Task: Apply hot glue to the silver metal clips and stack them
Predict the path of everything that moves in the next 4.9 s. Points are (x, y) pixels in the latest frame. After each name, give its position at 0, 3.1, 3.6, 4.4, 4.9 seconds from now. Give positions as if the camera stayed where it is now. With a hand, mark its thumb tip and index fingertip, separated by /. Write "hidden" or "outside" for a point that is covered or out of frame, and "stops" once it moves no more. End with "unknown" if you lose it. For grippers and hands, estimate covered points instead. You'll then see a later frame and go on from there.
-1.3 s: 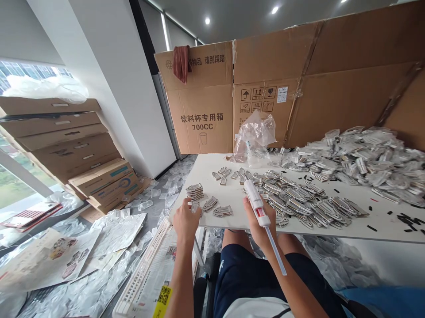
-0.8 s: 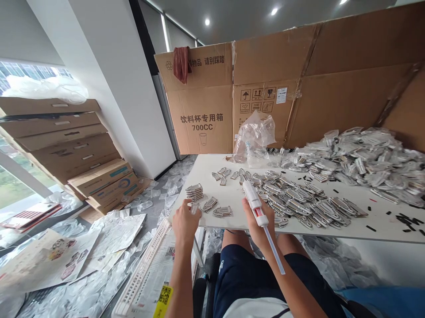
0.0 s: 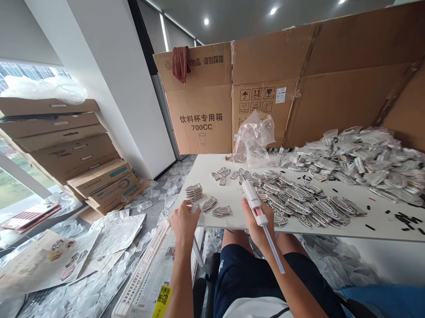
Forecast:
white hot glue gun: (254, 202) hidden (251, 202) (235, 221) (234, 222)
silver metal clip: hidden hidden (221, 199) (207, 197) (207, 198)

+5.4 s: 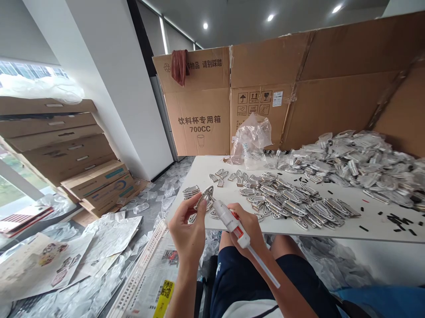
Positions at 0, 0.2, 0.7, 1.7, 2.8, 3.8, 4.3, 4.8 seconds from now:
white hot glue gun: (230, 223) (224, 226) (247, 212) (234, 224) (230, 228) (223, 228) (248, 209) (260, 200)
silver metal clip: (205, 198) (205, 197) (200, 195) (203, 202) (205, 200) (202, 200) (197, 199) (194, 197)
right hand: (227, 219)/(227, 219) (231, 215)/(227, 216) (251, 210)/(247, 208) (228, 219)/(232, 224) (225, 227)/(233, 233) (226, 222)/(220, 210) (250, 210)/(246, 207) (245, 197)/(243, 201)

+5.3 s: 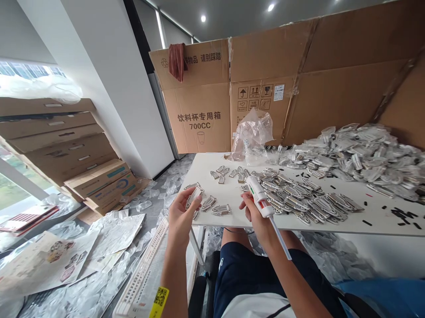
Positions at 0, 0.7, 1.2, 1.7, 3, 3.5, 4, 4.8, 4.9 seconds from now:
white hot glue gun: (259, 196) (254, 201) (257, 198) (261, 196) hidden (251, 204) (246, 208) (239, 215) (239, 215)
silver metal clip: (195, 195) (211, 196) (208, 195) (223, 205) hidden (222, 207) stops
silver metal clip: hidden hidden hidden hidden hidden hidden (232, 198) (213, 192) (213, 192)
left hand: (203, 194)/(197, 189) (213, 195)/(212, 192) (210, 194)/(209, 191) (224, 206)/(226, 201) unknown
right hand: (244, 193)/(241, 197) (235, 198)/(234, 207) (241, 195)/(238, 203) (243, 193)/(241, 201) unknown

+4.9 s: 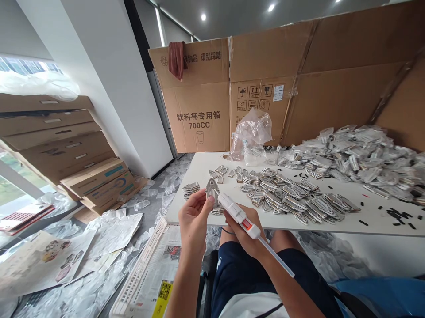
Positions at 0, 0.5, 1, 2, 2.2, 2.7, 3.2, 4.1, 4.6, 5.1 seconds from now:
white hot glue gun: (238, 215) (239, 215) (231, 214) (249, 207) (247, 208) (244, 210) (236, 217) (236, 218) (232, 221) (252, 206)
silver metal clip: (212, 192) (212, 193) (206, 193) (211, 202) (211, 201) (213, 196) (209, 198) (209, 199) stops
left hand: (214, 195)/(209, 190) (214, 197)/(209, 191) (210, 197)/(204, 193) (221, 197)/(214, 197) (221, 197)/(212, 198) (212, 195)/(209, 196) (208, 195)/(203, 190) stops
right hand: (225, 210)/(230, 226) (227, 212)/(231, 232) (235, 214)/(233, 218) (235, 201)/(237, 217) (234, 201)/(237, 217) (231, 204)/(234, 219) (225, 213)/(228, 223) (226, 217)/(238, 229) (228, 216)/(238, 227) (248, 201)/(250, 210)

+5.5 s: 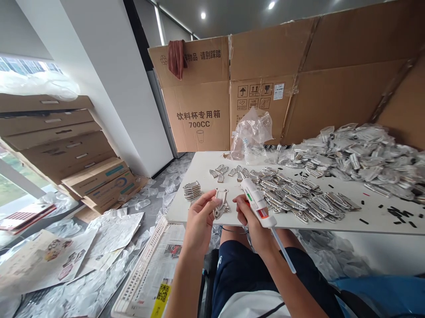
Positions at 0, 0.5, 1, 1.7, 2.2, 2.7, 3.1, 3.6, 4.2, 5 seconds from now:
white hot glue gun: (256, 202) (253, 202) (253, 200) (253, 199) (255, 198) (251, 200) (242, 203) (248, 200) (253, 196) (254, 195)
silver metal clip: (220, 202) (226, 203) (228, 207) (230, 205) (232, 204) (228, 207) (221, 212) (226, 204) (196, 199) (193, 206)
left hand: (220, 198)/(217, 192) (227, 199)/(222, 196) (219, 195)/(216, 205) (230, 204)/(228, 213) (230, 206)/(223, 216) (202, 188)/(204, 207) (215, 193)/(216, 200) (233, 210)/(225, 196) (203, 201)/(195, 194) (196, 209)/(191, 204)
right hand: (239, 196)/(235, 205) (232, 201)/(231, 206) (234, 201)/(233, 207) (235, 199)/(235, 206) (237, 198)/(237, 205) (233, 200)/(234, 209) (226, 205)/(225, 211) (230, 200)/(231, 205) (236, 195)/(238, 202) (238, 196)/(238, 200)

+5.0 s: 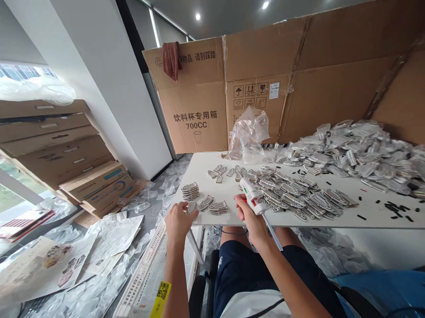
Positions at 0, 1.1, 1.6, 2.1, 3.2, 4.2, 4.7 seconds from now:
white hot glue gun: (252, 195) hidden hidden hidden (254, 195) (235, 212) (236, 212)
silver metal clip: hidden hidden hidden (237, 203) (224, 196) (210, 191) (209, 192)
left hand: (195, 211)/(190, 206) (246, 200)/(252, 198) (241, 198)/(254, 203) (242, 208)/(242, 210) (227, 197)/(224, 199) (211, 195)/(208, 193) (211, 196)/(208, 195)

